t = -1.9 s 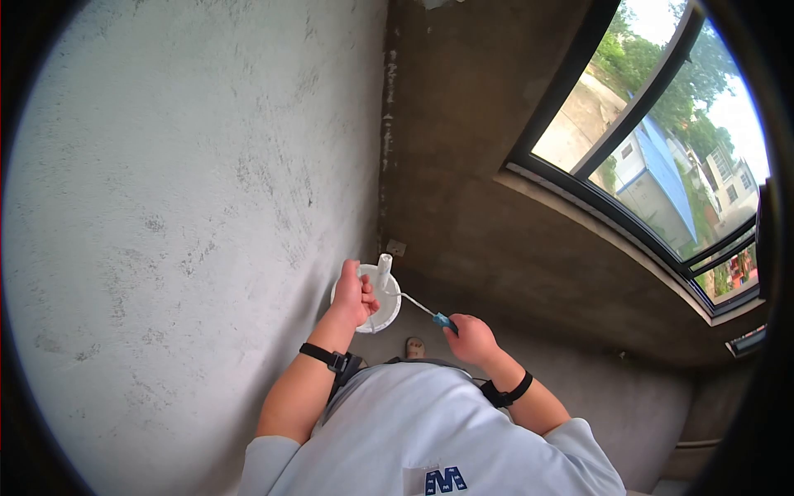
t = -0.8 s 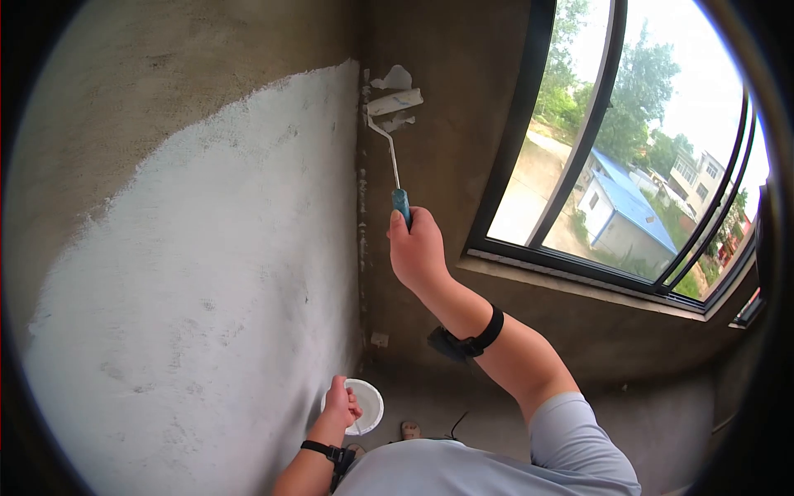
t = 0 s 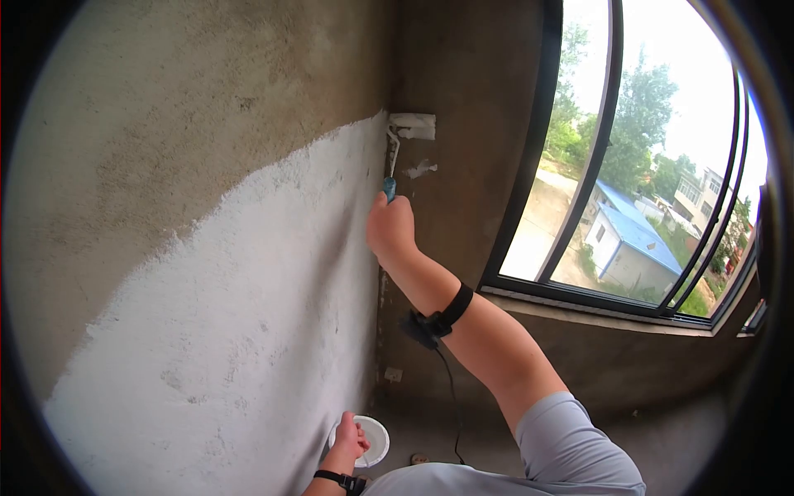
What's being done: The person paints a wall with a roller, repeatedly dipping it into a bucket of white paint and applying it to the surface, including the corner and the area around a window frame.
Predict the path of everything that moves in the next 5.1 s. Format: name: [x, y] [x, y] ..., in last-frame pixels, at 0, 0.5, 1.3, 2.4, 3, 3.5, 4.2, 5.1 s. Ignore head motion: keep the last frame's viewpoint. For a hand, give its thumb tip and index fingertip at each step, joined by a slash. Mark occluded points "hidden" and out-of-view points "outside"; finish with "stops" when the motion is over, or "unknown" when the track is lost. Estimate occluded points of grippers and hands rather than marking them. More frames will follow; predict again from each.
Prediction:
small paint roller with blue handle: [396, 149] [394, 145] [412, 208] [474, 160] [442, 149] [425, 149] [537, 176] [445, 150]
small white paint bucket: [362, 441] [362, 441] [366, 438] [369, 437] [367, 434] [371, 430] [379, 433] [376, 435]
left hand: [353, 415]/[358, 426] [353, 416]/[358, 426] [358, 412]/[363, 423] [360, 411]/[363, 422] [359, 408]/[362, 419] [368, 406]/[369, 415] [376, 411]/[375, 419] [375, 422]/[380, 424]
right hand: [378, 194]/[380, 211] [371, 188]/[370, 203] [407, 261]/[407, 275] [522, 188]/[528, 187] [490, 172]/[499, 178] [473, 173]/[483, 181] [582, 209]/[586, 215] [493, 173]/[503, 179]

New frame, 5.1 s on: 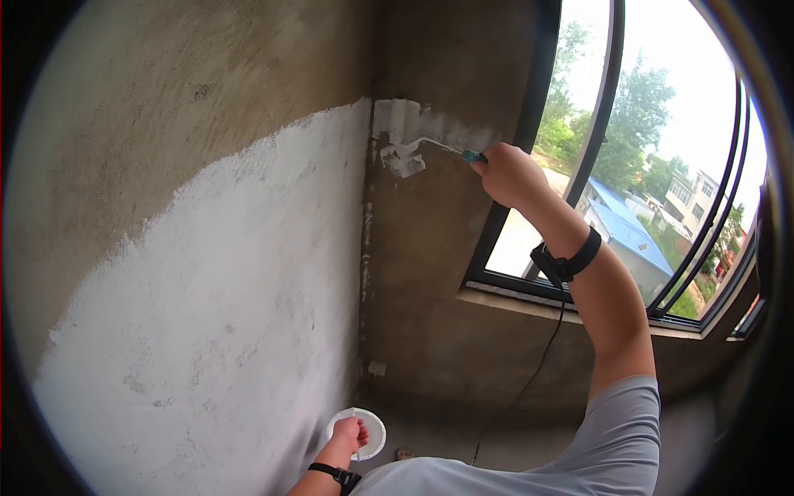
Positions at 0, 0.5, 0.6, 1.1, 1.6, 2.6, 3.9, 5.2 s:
small paint roller with blue handle: [429, 140] [463, 150] [490, 157] [535, 172] [483, 155] [420, 144] [481, 255] [400, 422]
small white paint bucket: [359, 434] [361, 429] [361, 428] [364, 417] [369, 420] [370, 422] [378, 425] [383, 418]
left hand: [357, 421]/[362, 423] [364, 417]/[368, 418] [364, 416]/[369, 416] [366, 404]/[374, 408] [370, 405]/[377, 410] [372, 405]/[384, 409] [375, 413]/[373, 418] [367, 398]/[373, 412]
right hand: [480, 166]/[491, 172] [517, 180]/[523, 182] [542, 190]/[547, 190] [585, 207]/[589, 206] [537, 182]/[543, 189] [472, 171]/[482, 174] [526, 288]/[528, 284] [418, 426]/[416, 427]

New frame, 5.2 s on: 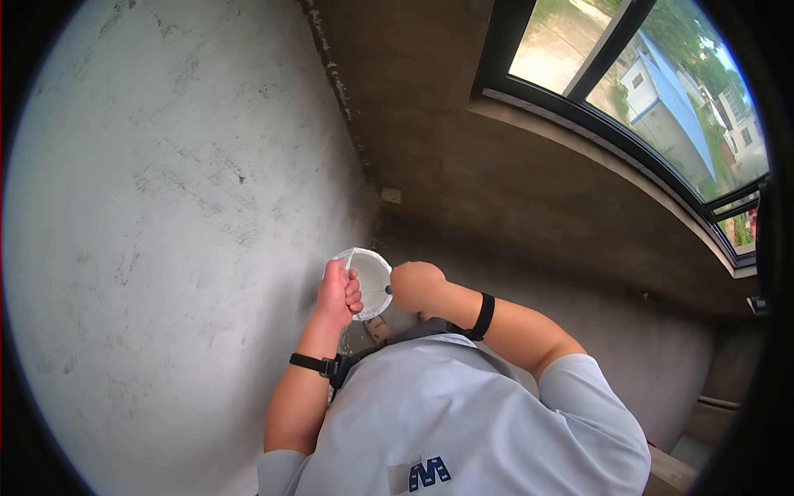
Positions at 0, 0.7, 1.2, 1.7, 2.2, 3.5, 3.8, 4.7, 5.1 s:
small paint roller with blue handle: [386, 289] [394, 289] [390, 289] [392, 288] [391, 288] [379, 260] [375, 249] [412, 104] outside
small white paint bucket: [362, 284] [366, 285] [364, 286] [366, 288] [360, 288] [344, 278] [341, 279] [343, 289] [343, 299]
left hand: [341, 258]/[351, 276] [349, 256]/[358, 273] [349, 256]/[359, 272] [351, 257]/[360, 274] [343, 258]/[353, 274] [325, 251]/[335, 263] [321, 248]/[331, 260] [324, 258]/[333, 271] [329, 269]/[336, 282]
right hand: [407, 295]/[406, 295] [416, 299]/[416, 297] [417, 303]/[415, 300] [413, 297]/[414, 296] [417, 299]/[418, 297] [427, 288]/[435, 284] [427, 285]/[432, 278] [489, 179]/[499, 164] [632, 28]/[636, 25]

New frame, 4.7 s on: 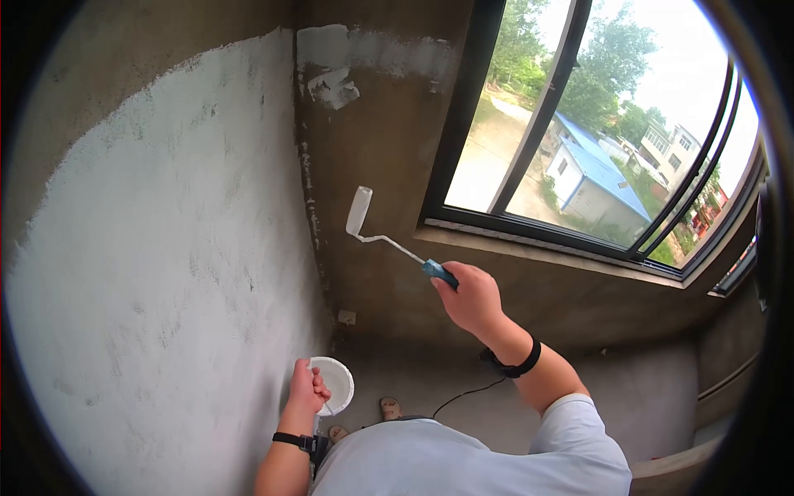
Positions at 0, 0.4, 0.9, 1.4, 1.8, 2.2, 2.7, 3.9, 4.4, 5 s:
small paint roller with blue handle: [386, 238] [451, 117] [494, 97] [488, 95] [461, 85] [404, 77] [352, 68] [480, 93] [402, 69] [431, 72]
small white paint bucket: [326, 386] [325, 395] [324, 394] [327, 396] [323, 398] [318, 400] [316, 404] [329, 394] stops
left hand: [308, 360]/[316, 371] [311, 370]/[318, 381] [312, 370]/[318, 380] [313, 371]/[318, 381] [309, 373]/[316, 383] [307, 375]/[314, 385] [307, 380]/[313, 390] [321, 369]/[328, 378] stops
right hand: [438, 282]/[443, 272] [515, 172]/[520, 166] [557, 149]/[561, 143] [549, 145]/[554, 139] [523, 128]/[532, 129] [477, 110]/[487, 111] [420, 93]/[433, 93] [544, 141]/[552, 138] [474, 99]/[492, 112] [502, 111]/[514, 121]

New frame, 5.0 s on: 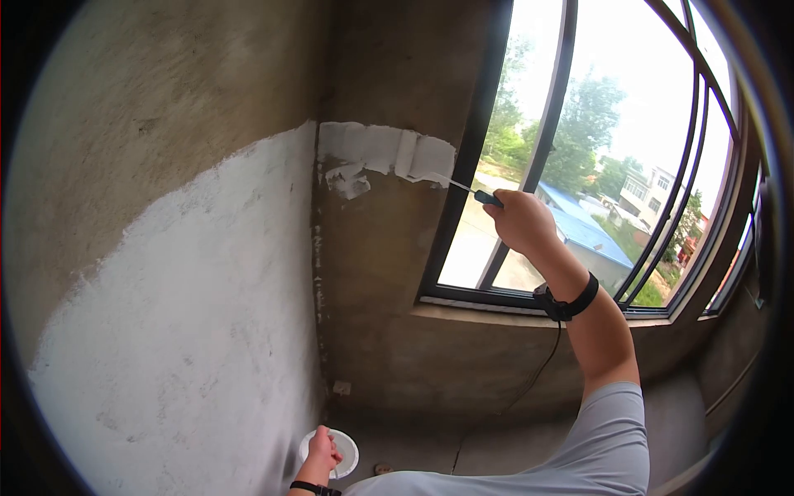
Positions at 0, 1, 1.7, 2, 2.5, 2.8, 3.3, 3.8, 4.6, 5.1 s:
small paint roller with blue handle: [437, 175] [473, 185] [495, 188] [498, 178] [491, 187] [484, 185] [441, 175] [356, 162] [456, 184] [439, 178]
right hand: [492, 207]/[501, 213] [522, 218]/[528, 221] [540, 223]/[543, 225] [547, 218]/[552, 218] [541, 225]/[545, 223] [535, 221]/[540, 219] [495, 206]/[506, 212] [406, 186]/[420, 186] [507, 216]/[514, 223] [491, 210]/[499, 219]

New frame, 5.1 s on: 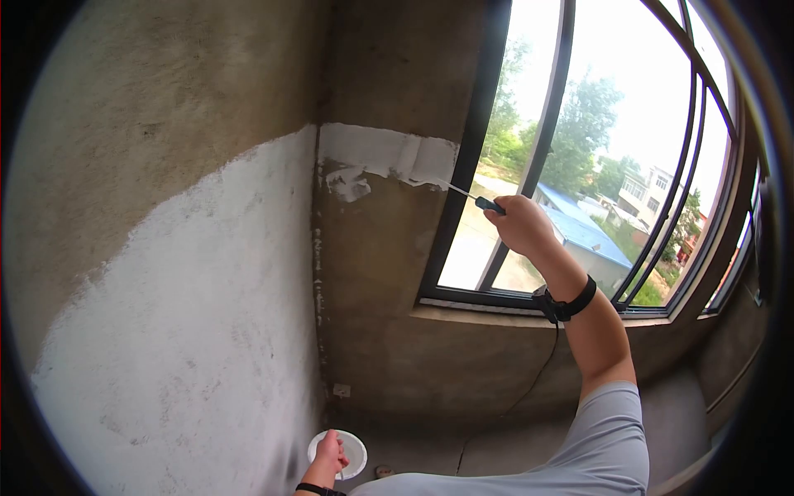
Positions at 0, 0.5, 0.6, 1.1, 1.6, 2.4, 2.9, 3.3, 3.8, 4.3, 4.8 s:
small paint roller with blue handle: [438, 181] [366, 167] [353, 165] [399, 173] [483, 194] [451, 218] [374, 204] [344, 202] [427, 217] [468, 241] [395, 396]
left hand: [336, 433]/[340, 442] [321, 437]/[325, 446] [317, 438]/[322, 446] unknown
right hand: [490, 212]/[498, 220] [419, 194]/[428, 192] [406, 191]/[415, 188] [452, 199]/[458, 198] [533, 231]/[534, 229] [500, 251]/[506, 253] [424, 231]/[432, 231] [393, 229]/[402, 230] [475, 248]/[483, 250] [509, 283]/[512, 280] [437, 412]/[441, 405]

